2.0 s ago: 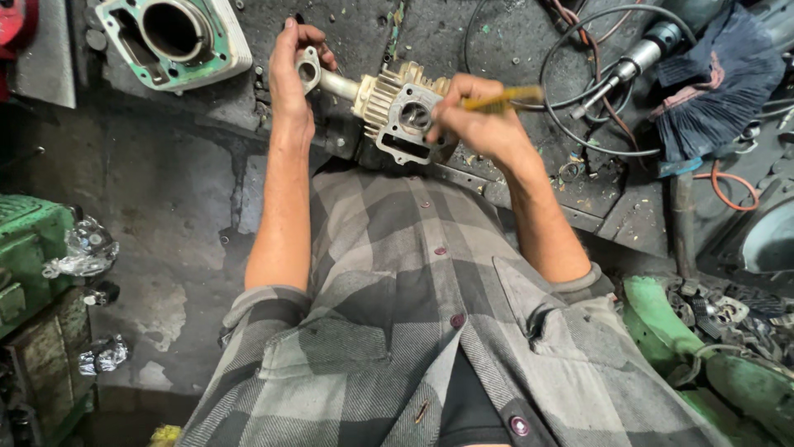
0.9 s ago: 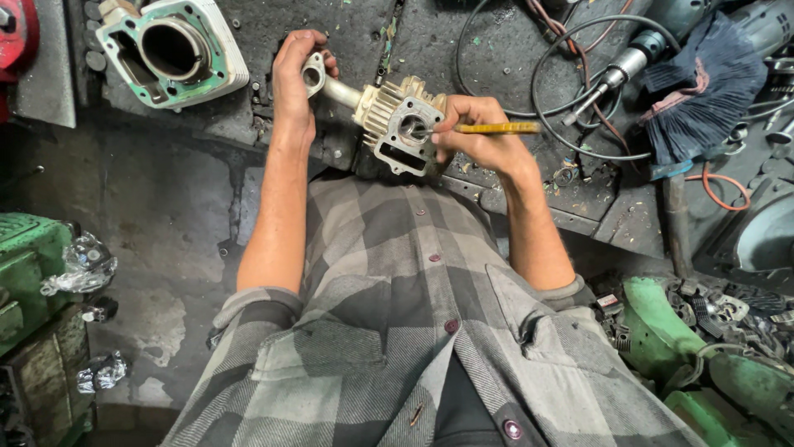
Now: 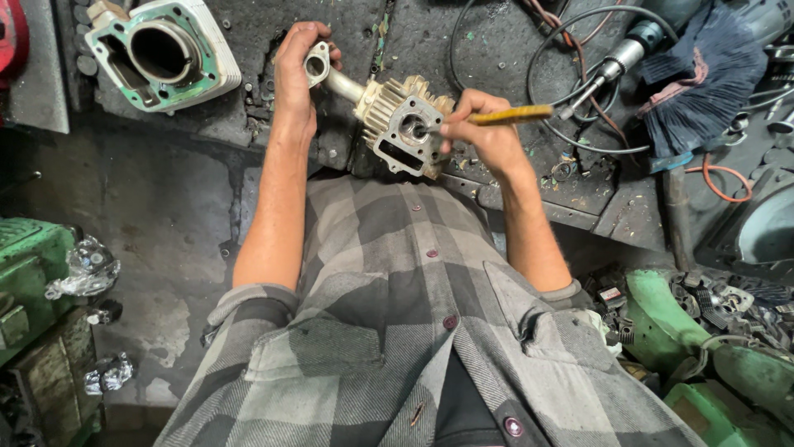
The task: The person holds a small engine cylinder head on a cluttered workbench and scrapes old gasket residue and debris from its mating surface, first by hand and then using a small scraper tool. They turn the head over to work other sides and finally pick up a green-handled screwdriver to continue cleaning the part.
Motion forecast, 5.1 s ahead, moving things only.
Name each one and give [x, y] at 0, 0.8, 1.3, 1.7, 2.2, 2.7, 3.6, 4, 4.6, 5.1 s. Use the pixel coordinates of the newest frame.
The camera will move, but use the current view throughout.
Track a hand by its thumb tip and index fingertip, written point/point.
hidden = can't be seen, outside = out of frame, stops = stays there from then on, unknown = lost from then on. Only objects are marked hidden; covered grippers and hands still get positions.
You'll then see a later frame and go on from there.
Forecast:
finned engine cylinder head with intake pipe: [402, 124] [401, 124] [401, 124] [402, 123] [398, 123] [397, 122] [402, 124] [402, 123] [412, 128] [374, 100]
yellow-handled scraper: [491, 118] [488, 126] [479, 140] [473, 141] [469, 136] [462, 143] [464, 179] [475, 139] [518, 125] [508, 150]
left hand: [310, 14]/[329, 22] [311, 14]/[332, 19] [309, 13]/[332, 19] [311, 14]/[332, 20] [305, 11]/[328, 20] [311, 9]/[334, 19] [313, 12]/[335, 20] [315, 10]/[339, 20] [324, 32]/[349, 47] [336, 68]/[327, 62]
right hand: [443, 127]/[454, 128] [439, 135]/[451, 133] [434, 136]/[445, 138] [436, 130]/[446, 136] [426, 135]/[433, 135] [422, 131]/[434, 130] [438, 151]/[448, 157] [436, 139]/[443, 144] [487, 123]/[491, 124] [459, 138]/[471, 139]

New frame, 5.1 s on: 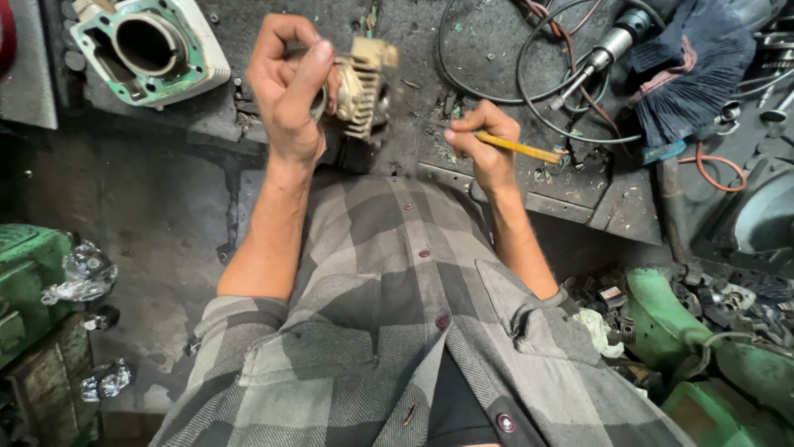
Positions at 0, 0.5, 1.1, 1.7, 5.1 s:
finned engine cylinder head with intake pipe: [360, 89] [340, 82] [337, 78] [338, 80] hidden
yellow-handled scraper: [499, 142] [425, 85] [415, 95] [426, 62] hidden
left hand: [320, 57]/[311, 51] [279, 39]/[264, 26] [285, 35]/[273, 27] [282, 42]/[274, 34] unknown
right hand: [449, 131]/[461, 132] [385, 85]/[390, 84] [385, 89]/[398, 83] [383, 75]/[391, 73] unknown

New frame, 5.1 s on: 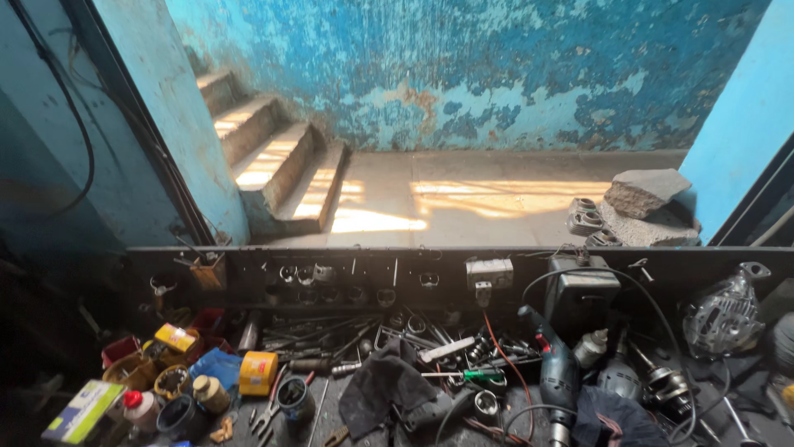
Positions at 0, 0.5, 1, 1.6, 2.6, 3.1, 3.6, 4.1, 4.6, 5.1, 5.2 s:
yellow-handled scraper: hidden outside outside outside [455, 446] outside outside stops
green-handled screwdriver: [466, 375] [466, 375] [466, 375] [466, 375] [466, 375] [466, 375] [466, 375] [459, 384] [479, 426] outside outside

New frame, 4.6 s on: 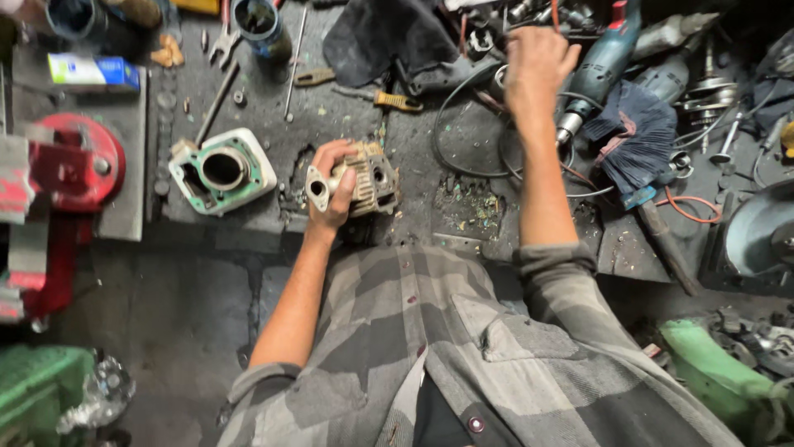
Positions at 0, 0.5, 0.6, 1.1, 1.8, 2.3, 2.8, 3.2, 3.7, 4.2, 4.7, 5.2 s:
finned engine cylinder head with intake pipe: [366, 180] [370, 172] [382, 175] [395, 190] stops
green-handled screwdriver: [495, 90] [500, 138] [494, 142] [478, 194] [434, 244] [426, 239] [425, 237] [428, 237] [431, 220] [430, 223] [441, 234] [449, 229]
left hand: [356, 168]/[354, 146] [353, 165]/[354, 144] [373, 172]/[360, 149] [416, 221]/[376, 184] [400, 216]/[365, 172] stops
right hand: [508, 26]/[509, 18] [508, 152]/[512, 125] [510, 146]/[523, 123] [513, 208]/[492, 212] [428, 261]/[435, 246] [425, 261]/[434, 246] [423, 258]/[434, 245] [427, 260]/[438, 254] [430, 254]/[443, 241] [421, 247]/[434, 233] [444, 256]/[454, 242] [448, 248]/[458, 236]

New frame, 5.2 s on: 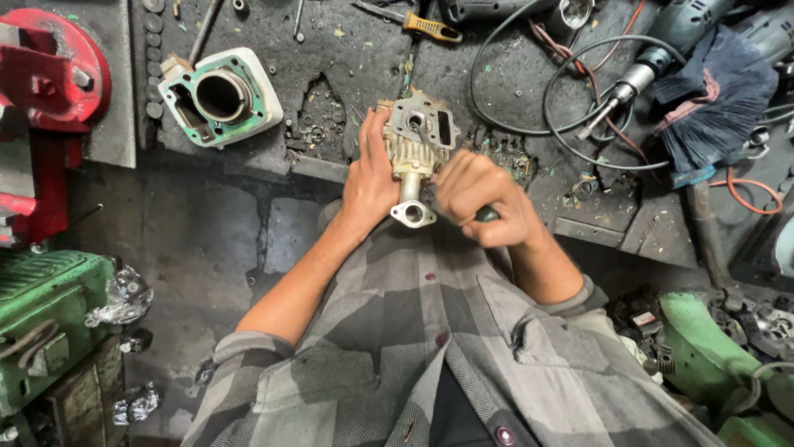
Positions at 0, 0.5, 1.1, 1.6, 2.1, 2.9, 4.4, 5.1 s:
finned engine cylinder head with intake pipe: [416, 134] [417, 135] [417, 136] [400, 124] [402, 130] [403, 127] [396, 128] [423, 146]
green-handled screwdriver: [471, 199] [463, 166] [467, 160] [480, 173] [456, 141] [479, 142] [429, 137] [602, 191]
left hand: [419, 171]/[379, 110] [424, 170]/[381, 109] [437, 184]/[381, 109] [422, 163]/[370, 98] [423, 171]/[376, 105] [423, 171]/[374, 103] [416, 168]/[379, 103] [379, 161]/[389, 103]
right hand: [467, 225]/[481, 212] [460, 198]/[477, 185] [487, 207]/[500, 199] [492, 214]/[500, 207] [450, 171]/[474, 164] [491, 178]/[503, 165] [420, 152]/[436, 146] [633, 175]/[619, 186]

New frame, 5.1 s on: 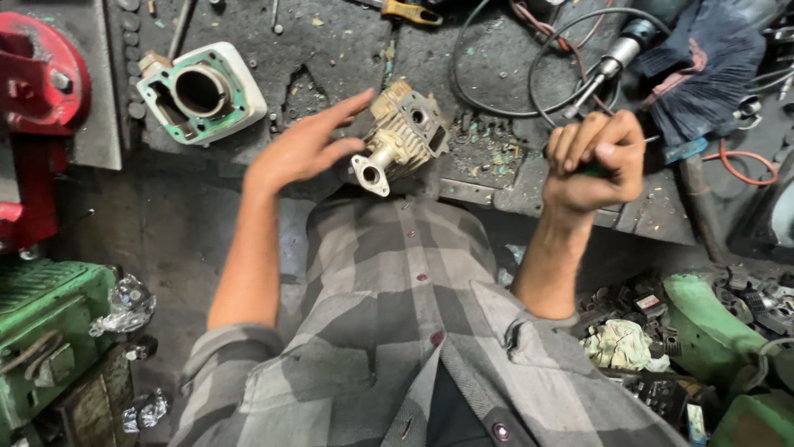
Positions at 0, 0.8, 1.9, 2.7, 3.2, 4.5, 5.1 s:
finned engine cylinder head with intake pipe: [406, 128] [381, 159] [413, 125] [419, 134] [422, 140] [425, 135] [406, 109]
green-handled screwdriver: [586, 161] [583, 173] [435, 81] [435, 66] [445, 108] [408, 128] [391, 106]
left hand: [362, 146]/[369, 86] [369, 213]/[332, 165] [416, 169]/[371, 138] [420, 182]/[376, 158] [422, 186]/[384, 149] [421, 182]/[380, 150] [406, 159]/[375, 145]
right hand: [614, 142]/[602, 155] [612, 158]/[593, 167] [452, 116]/[466, 129] [472, 85]/[473, 114] [484, 140]/[484, 157] [369, 182]/[396, 182] [355, 118]/[389, 120]

